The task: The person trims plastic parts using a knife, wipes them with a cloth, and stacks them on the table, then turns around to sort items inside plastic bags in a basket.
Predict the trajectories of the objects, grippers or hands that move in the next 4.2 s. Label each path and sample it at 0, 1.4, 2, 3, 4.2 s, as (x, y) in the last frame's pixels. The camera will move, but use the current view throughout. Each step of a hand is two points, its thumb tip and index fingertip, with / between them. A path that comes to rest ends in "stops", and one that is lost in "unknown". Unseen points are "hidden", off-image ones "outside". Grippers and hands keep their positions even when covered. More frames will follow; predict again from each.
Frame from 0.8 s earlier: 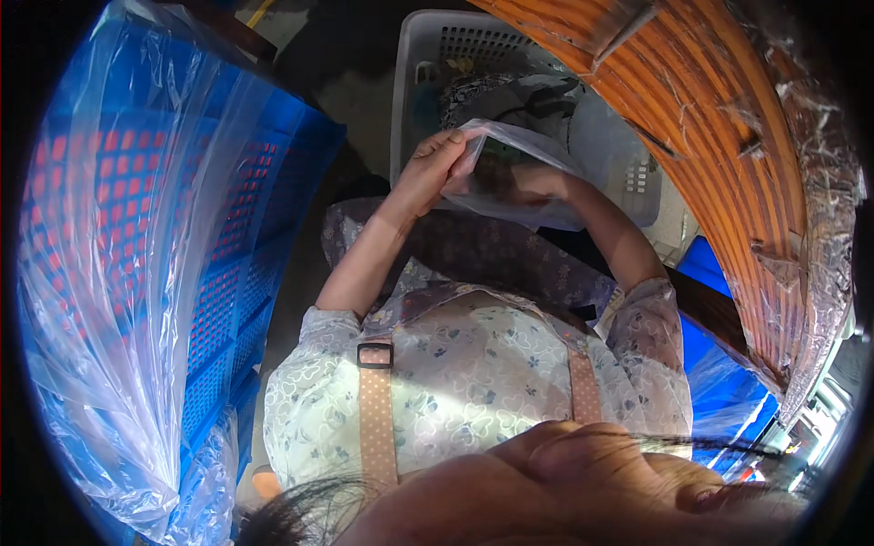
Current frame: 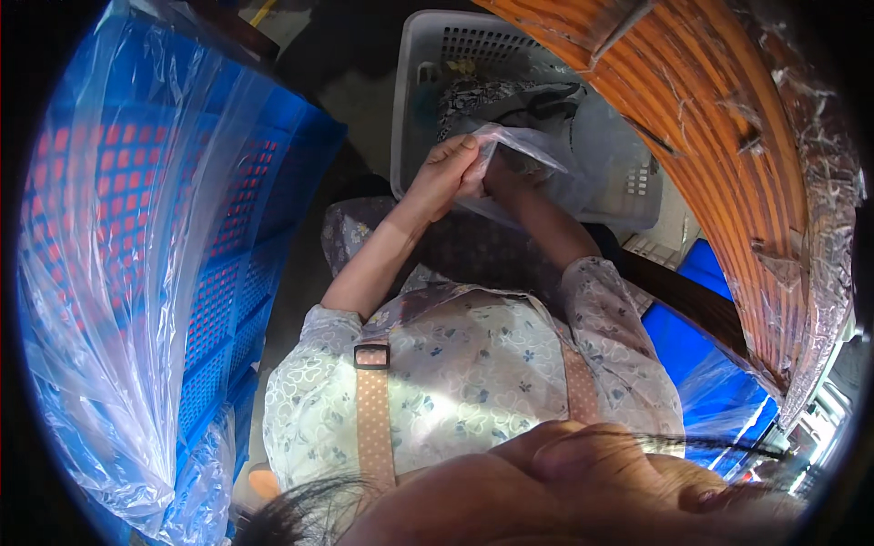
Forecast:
translucent plastic bag with items inside: (516, 167) (510, 155) (503, 149) (504, 149) (505, 166)
left hand: (473, 138)/(494, 142) (468, 114)/(490, 111) (460, 106)/(479, 101) (460, 117)/(472, 121) (494, 170)/(494, 156)
right hand: (453, 155)/(448, 152) (508, 126)/(499, 118) (512, 133)/(507, 125) (516, 147)/(515, 135) (528, 140)/(518, 136)

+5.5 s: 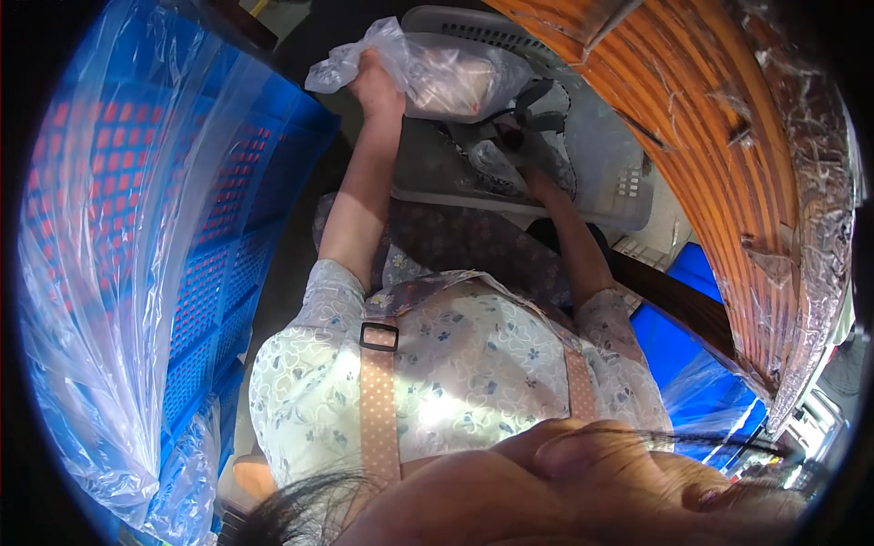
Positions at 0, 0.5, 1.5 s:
translucent plastic bag with items inside: (440, 78) (453, 93) (505, 123)
left hand: (370, 50)/(363, 44) (389, 58)/(381, 50) (496, 140)/(498, 119)

